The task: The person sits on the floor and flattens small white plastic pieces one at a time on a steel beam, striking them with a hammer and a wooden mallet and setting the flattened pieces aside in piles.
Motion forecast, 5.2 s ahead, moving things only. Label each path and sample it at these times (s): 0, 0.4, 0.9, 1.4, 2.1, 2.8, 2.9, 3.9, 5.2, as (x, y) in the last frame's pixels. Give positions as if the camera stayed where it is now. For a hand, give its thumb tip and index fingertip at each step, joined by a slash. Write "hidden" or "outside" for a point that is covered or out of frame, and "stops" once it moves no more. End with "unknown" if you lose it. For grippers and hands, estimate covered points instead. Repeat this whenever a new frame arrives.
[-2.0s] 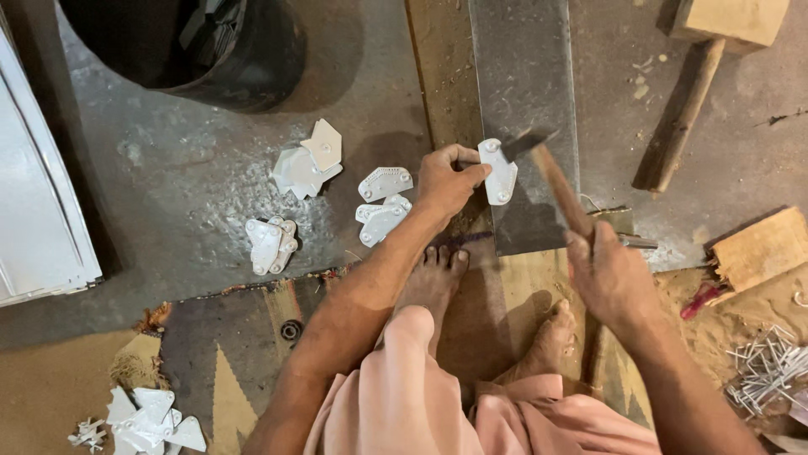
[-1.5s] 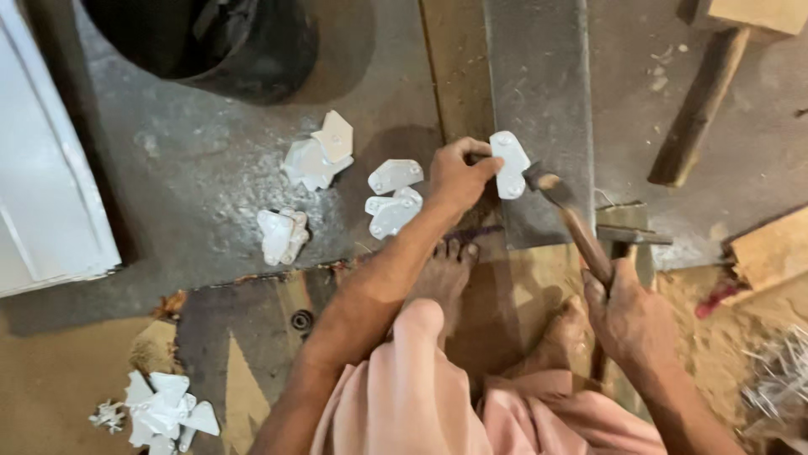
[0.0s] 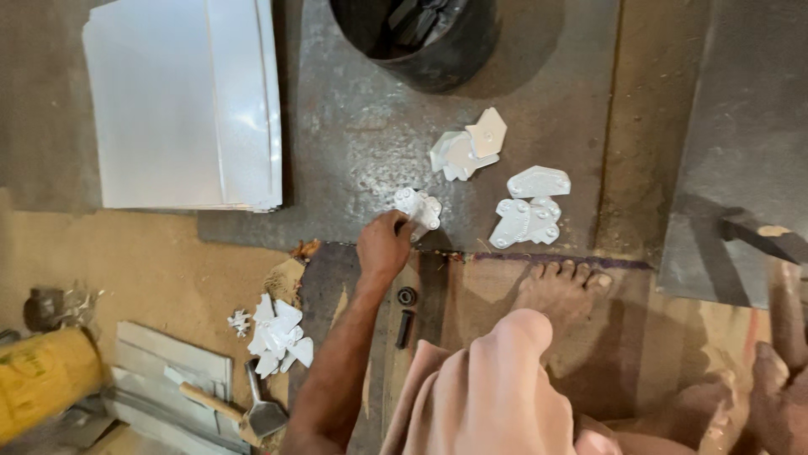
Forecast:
wooden-handled steel hammer: (783, 281) (779, 295) (767, 242) (775, 292) outside (772, 240) (753, 238) outside outside
white plastic piece: (409, 206) (669, 195) (672, 195) (672, 196) (706, 207) (702, 205) (702, 202) (535, 177) (529, 174)
left hand: (412, 222)/(405, 217) (652, 193)/(645, 189) (660, 194)/(646, 192) (660, 196)/(645, 192) (666, 227)/(679, 220) (637, 254)/(633, 247) (639, 254)/(635, 247) (526, 169)/(516, 156) (617, 191)/(614, 186)
right hand: (751, 352)/(780, 362) (765, 364)/(783, 379) (759, 314)/(794, 335) (763, 345)/(801, 359) outside (766, 314)/outside (760, 305)/(797, 318) (783, 362)/(806, 387) (799, 374)/outside

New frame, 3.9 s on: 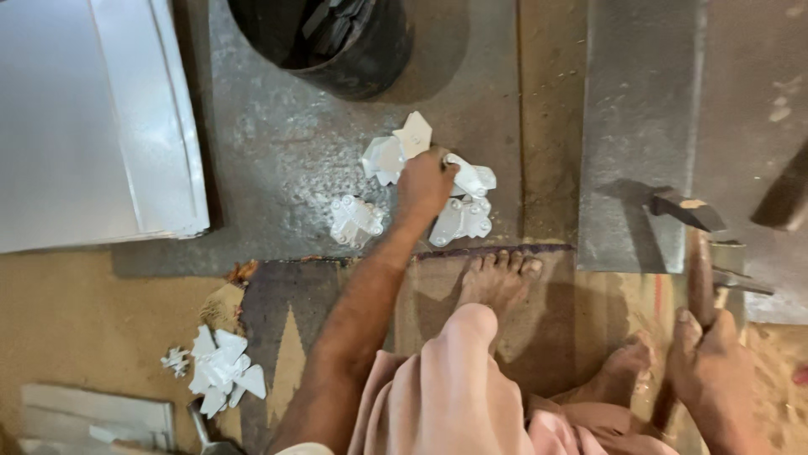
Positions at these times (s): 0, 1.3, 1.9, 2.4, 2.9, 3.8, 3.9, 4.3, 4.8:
wooden-handled steel hammer: (698, 259) (698, 258) (652, 251) (678, 246) (665, 246) (683, 264) (686, 262) (695, 249) (687, 247)
white plastic piece: hidden (564, 193) (592, 197) (604, 200) (603, 200) (459, 180) stops
left hand: (457, 166)/(447, 155) (537, 179)/(535, 176) (578, 182)/(565, 174) (576, 182)/(568, 184) (576, 180)/(567, 181) (437, 182)/(441, 188) (440, 182)/(440, 183) (368, 220)/(353, 205) (374, 235)/(367, 214)
right hand: (685, 312)/(705, 331) (697, 320)/(712, 328) (670, 310)/(696, 322) (680, 300)/(706, 308) (676, 307)/(707, 313) (675, 316)/(696, 322) (682, 319)/(704, 324) (681, 318)/(693, 325) (675, 312)/(678, 323)

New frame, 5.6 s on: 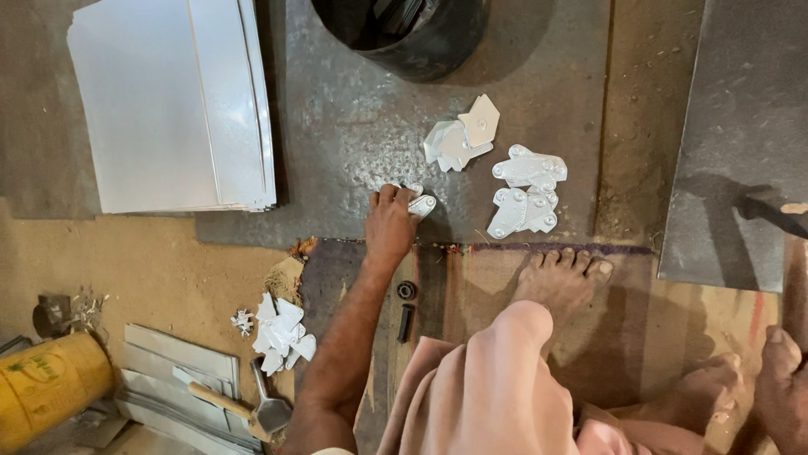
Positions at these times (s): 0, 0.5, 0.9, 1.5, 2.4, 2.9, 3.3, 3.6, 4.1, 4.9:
wooden-handled steel hammer: (795, 268) (781, 263) (785, 268) (785, 268) (785, 268) outside outside (775, 258) outside outside
white plastic piece: (419, 207) (467, 215) (626, 242) (649, 255) (653, 236) (688, 171) (694, 172) (688, 167) (709, 275) (687, 191)
left hand: (417, 219)/(412, 196) (469, 222)/(468, 180) (636, 256)/(621, 207) (614, 227)/(622, 222) (616, 219)/(625, 206) (649, 159)/(654, 150) (657, 158)/(654, 146) (657, 158)/(659, 147) (703, 256)/(720, 242) (642, 201)/(630, 201)
right hand: (769, 334)/(760, 358) (735, 338)/(773, 327) (627, 300)/(670, 254) (653, 295)/(681, 260) (679, 301)/(731, 264) (795, 362)/outside outside (774, 320)/outside (716, 280)/(746, 263) (776, 311)/outside

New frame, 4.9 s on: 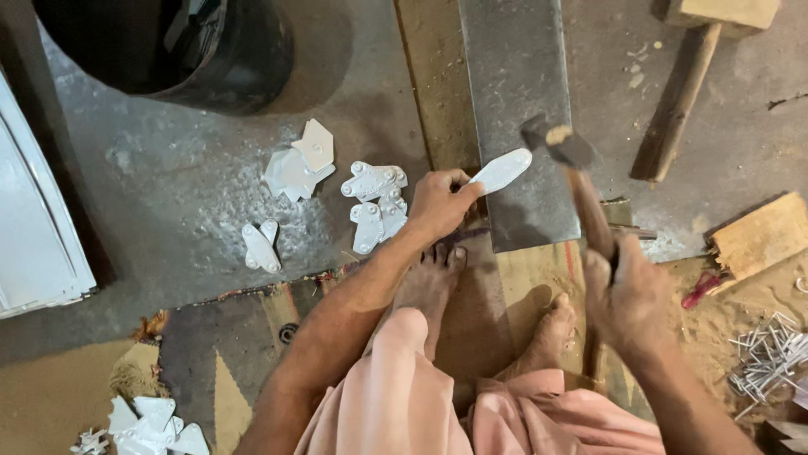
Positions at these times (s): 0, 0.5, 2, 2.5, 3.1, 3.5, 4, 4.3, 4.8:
wooden-handled steel hammer: (586, 202) (568, 214) (581, 237) (578, 232) (569, 238) (588, 211) (572, 199) (579, 224) (611, 233)
white plastic piece: (501, 171) (501, 171) (363, 181) stops
white plastic piece: (260, 248) (260, 248) (260, 248) (269, 243) (349, 217) (490, 169) (494, 172) (492, 173) (499, 178)
left hand: (479, 185)/(471, 187) (484, 185)/(476, 190) (328, 209)/(311, 210) (282, 234)/(258, 232) (343, 213)/(338, 201) (485, 167)/(483, 159) (486, 169)/(481, 161) (484, 172)/(477, 162) (486, 175)/(495, 165)
right hand: (583, 246)/(603, 240) (575, 261)/(598, 261) (586, 275)/(604, 285) (584, 277)/(602, 287) (573, 279)/(595, 279) (603, 264)/(617, 264) (575, 235)/(602, 237) (579, 253)/(595, 240) (602, 277)/(621, 283)

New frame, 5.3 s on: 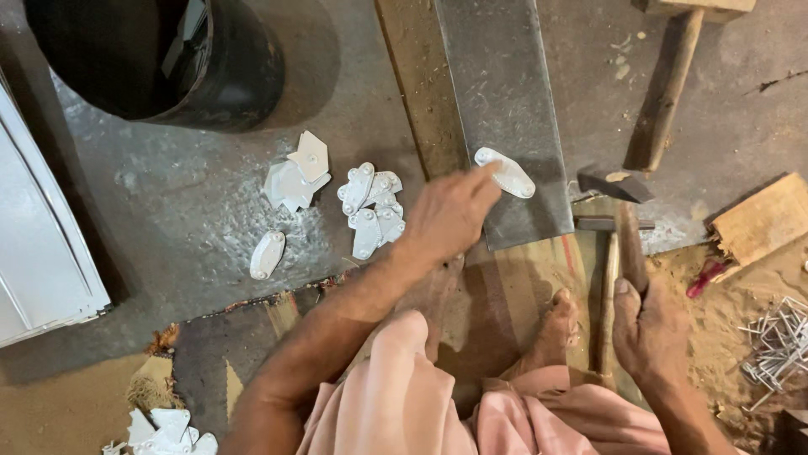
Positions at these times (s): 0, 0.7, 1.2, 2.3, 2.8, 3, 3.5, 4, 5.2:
wooden-handled steel hammer: (629, 235) (569, 174) (565, 212) (593, 205) (592, 208) (585, 214) (585, 194) (570, 211) (570, 211)
white plastic piece: (505, 173) (507, 172) (506, 173) (358, 192) stops
white plastic piece: (266, 254) (266, 254) (266, 254) (272, 242) (286, 248) (318, 228) (481, 178) (481, 180) (499, 175)
left hand: (481, 200)/(487, 194) (479, 224)/(477, 218) (493, 157)/(451, 126) (287, 236)/(262, 222) (293, 250)/(286, 244) (323, 229)/(321, 224) (484, 177)/(479, 178) (481, 179)/(472, 176) (484, 221)/(481, 216)
right hand: (623, 284)/(638, 289) (579, 224)/(606, 226) (587, 263)/(612, 262) (600, 257)/(615, 266) (594, 258)/(610, 270) (587, 258)/(606, 263) (599, 252)/(621, 254) (583, 248)/(609, 243) (585, 257)/(610, 257)

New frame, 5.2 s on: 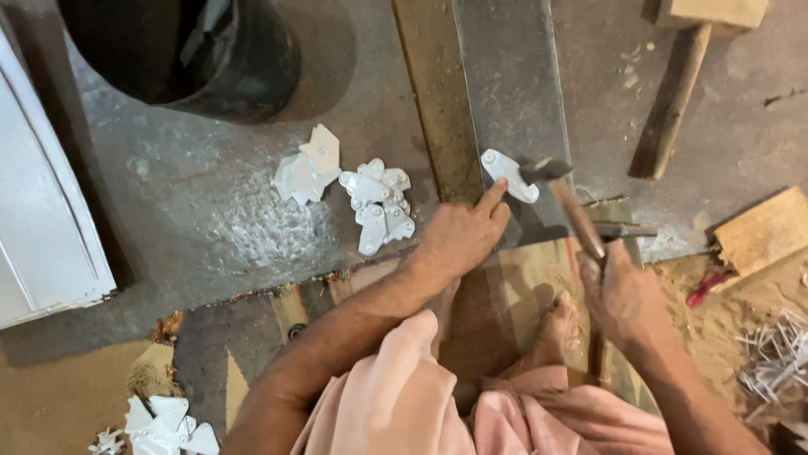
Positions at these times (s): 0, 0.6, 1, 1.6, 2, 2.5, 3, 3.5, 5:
wooden-handled steel hammer: (574, 215) (661, 222) (669, 252) (669, 252) (669, 252) (669, 252) (669, 252) (669, 252) hidden
white plastic piece: (509, 176) (516, 179) (452, 220) (469, 276) (493, 357) outside (519, 221) (513, 182) (465, 274)
steel beam: (511, 119) (511, 119) (511, 119) (481, 96) (457, 88) (460, 65) (449, 14) outside (478, 61)
wooden mallet: (699, 45) (699, 45) (699, 45) (699, 45) (699, 45) (699, 45) (699, 45) (699, 45) (564, 216)
left hand: (489, 222)/(487, 218) (496, 173)/(503, 162) (451, 235)/(438, 224) outside outside outside (473, 259)/(475, 242) (464, 216)/(477, 196) (451, 212)/(454, 194)
right hand: (587, 262)/(611, 263) (652, 263)/(666, 275) (559, 218)/(602, 185) (489, 188)/(547, 156) (459, 205)/(480, 193) (531, 211)/(487, 224) (532, 206)/(488, 213) (562, 220)/(530, 245) (544, 254)/(590, 223)

